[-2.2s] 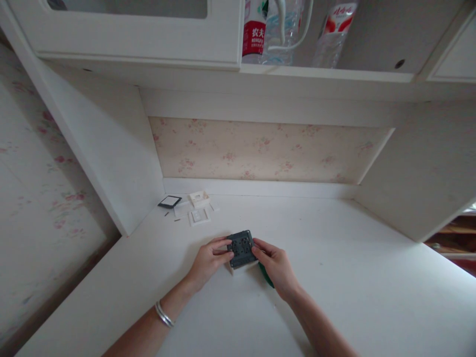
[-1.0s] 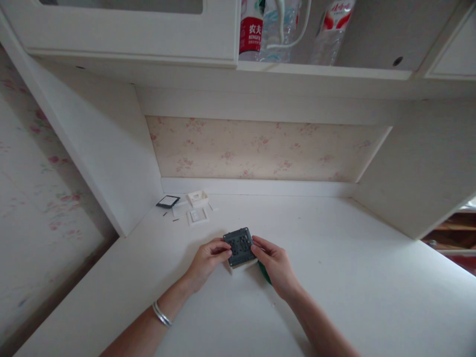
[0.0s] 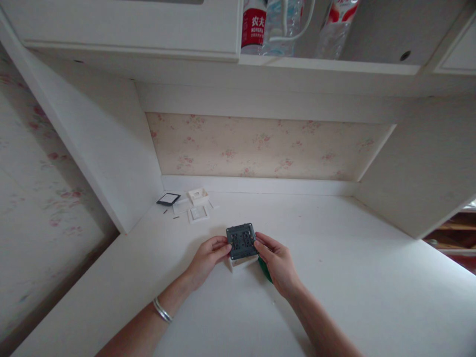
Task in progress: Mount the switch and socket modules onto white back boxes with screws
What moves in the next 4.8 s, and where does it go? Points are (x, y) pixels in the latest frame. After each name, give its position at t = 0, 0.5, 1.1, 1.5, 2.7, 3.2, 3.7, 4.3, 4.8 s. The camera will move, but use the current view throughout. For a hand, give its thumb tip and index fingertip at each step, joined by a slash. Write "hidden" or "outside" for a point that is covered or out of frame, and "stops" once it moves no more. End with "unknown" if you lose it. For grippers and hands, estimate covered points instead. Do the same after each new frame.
left hand: (231, 247)/(232, 242) (231, 246)/(234, 243) (230, 246)/(227, 235) (233, 250)/(232, 243) (233, 251)/(234, 246) (234, 254)/(232, 252) stops
right hand: (257, 242)/(254, 234) (256, 243)/(252, 235) (253, 246)/(250, 239) (253, 247)/(250, 239) (252, 248)/(249, 242) (251, 249)/(248, 246) (252, 247)/(249, 245) (252, 248)/(248, 246) (256, 246)/(251, 244)

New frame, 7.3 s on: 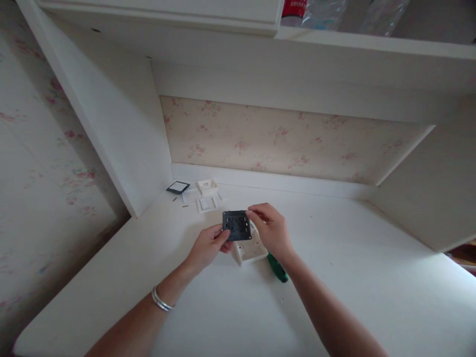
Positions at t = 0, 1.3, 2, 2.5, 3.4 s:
dark gray socket module: (237, 225) (201, 202) (231, 195) (237, 190) (238, 186)
white back box: (250, 248) (250, 248) (254, 241) (256, 236) (237, 215)
small metal screw: (247, 214) (223, 211) hidden hidden (224, 200)
left hand: (233, 230)/(233, 235) (200, 211)/(202, 212) (227, 199)/(228, 201) (237, 189)/(236, 190) (210, 210)/(208, 215)
right hand: (251, 212)/(247, 210) (228, 217)/(224, 217) (262, 259)/(253, 250) (258, 256)/(255, 256) (245, 224)/(246, 228)

